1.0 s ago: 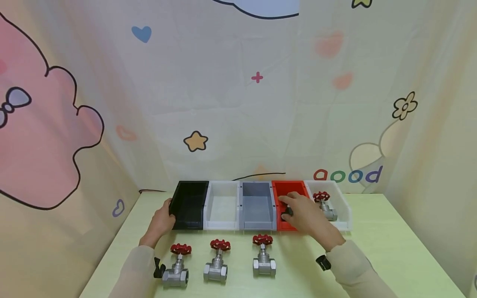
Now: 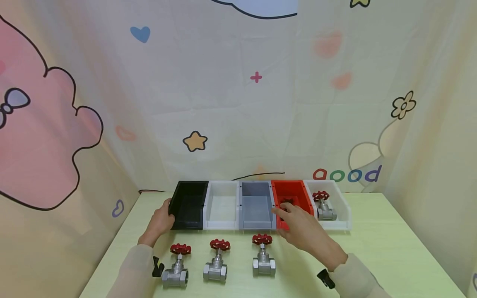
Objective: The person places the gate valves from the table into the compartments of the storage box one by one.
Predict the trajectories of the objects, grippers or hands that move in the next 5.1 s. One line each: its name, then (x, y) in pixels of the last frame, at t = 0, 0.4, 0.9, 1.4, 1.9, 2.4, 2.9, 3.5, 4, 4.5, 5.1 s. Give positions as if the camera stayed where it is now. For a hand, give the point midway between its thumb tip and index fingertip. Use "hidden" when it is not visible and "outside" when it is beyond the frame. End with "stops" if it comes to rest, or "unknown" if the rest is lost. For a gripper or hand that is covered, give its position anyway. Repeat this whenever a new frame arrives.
right hand: (274, 218) (268, 227) (264, 238) (260, 252) (261, 260) stops

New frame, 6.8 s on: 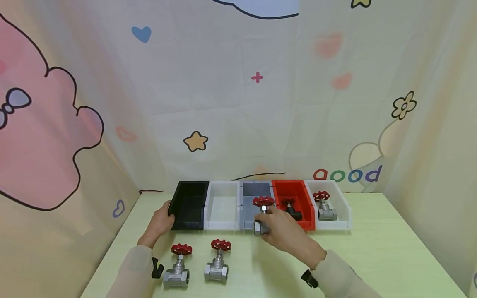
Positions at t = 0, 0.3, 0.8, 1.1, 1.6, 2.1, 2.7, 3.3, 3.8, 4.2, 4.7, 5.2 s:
silver gate valve with red handwheel: (264, 217) (264, 208) (262, 202) (262, 199) (261, 197) (257, 199) (258, 202) (256, 205) stops
right hand: (260, 224) (259, 216) (258, 209) (257, 206) (256, 203) (253, 203) stops

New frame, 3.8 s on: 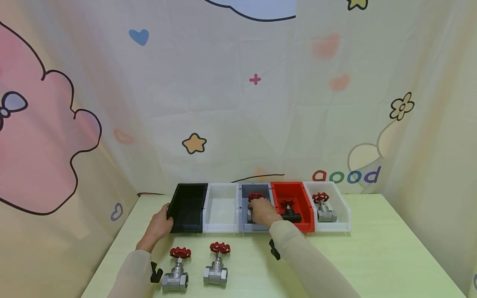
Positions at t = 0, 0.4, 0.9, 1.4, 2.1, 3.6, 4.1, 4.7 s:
right hand: (253, 208) (251, 209) (251, 210) (251, 207) (251, 204) (274, 189) (289, 188) (311, 190)

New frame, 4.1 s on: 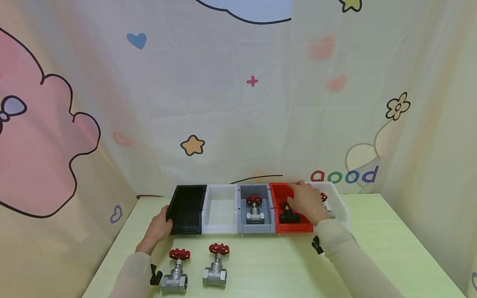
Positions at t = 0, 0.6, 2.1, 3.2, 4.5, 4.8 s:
left hand: (176, 208) (176, 208) (177, 208) (176, 207) (186, 201) (193, 204)
right hand: (287, 189) (309, 190) (338, 200) stops

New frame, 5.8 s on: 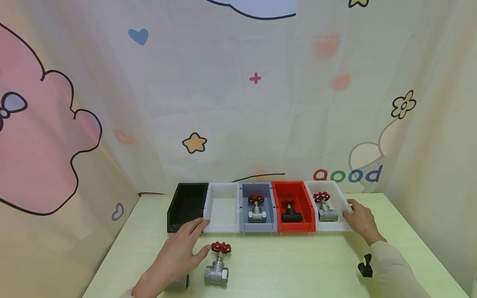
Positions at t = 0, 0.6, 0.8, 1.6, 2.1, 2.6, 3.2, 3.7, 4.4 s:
silver gate valve with red handwheel: (218, 264) (218, 264) (218, 264) (218, 264) (219, 265) (219, 264) (220, 264) (219, 259) (214, 245)
left hand: (214, 228) (227, 247) (228, 254) (228, 266) (229, 269) (230, 268) (231, 269) (230, 263) (225, 250)

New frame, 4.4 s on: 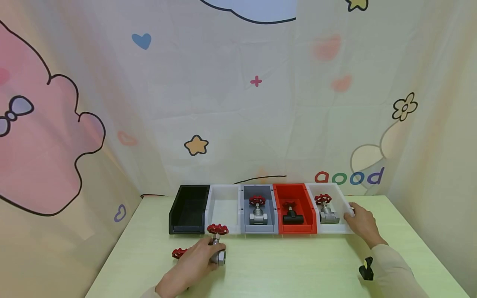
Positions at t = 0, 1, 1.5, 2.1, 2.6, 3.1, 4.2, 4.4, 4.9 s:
silver gate valve with red handwheel: (215, 246) (216, 219) (218, 211) (220, 207) (222, 205) (224, 206) stops
left hand: (226, 251) (226, 224) (228, 217) (230, 212) (232, 209) stops

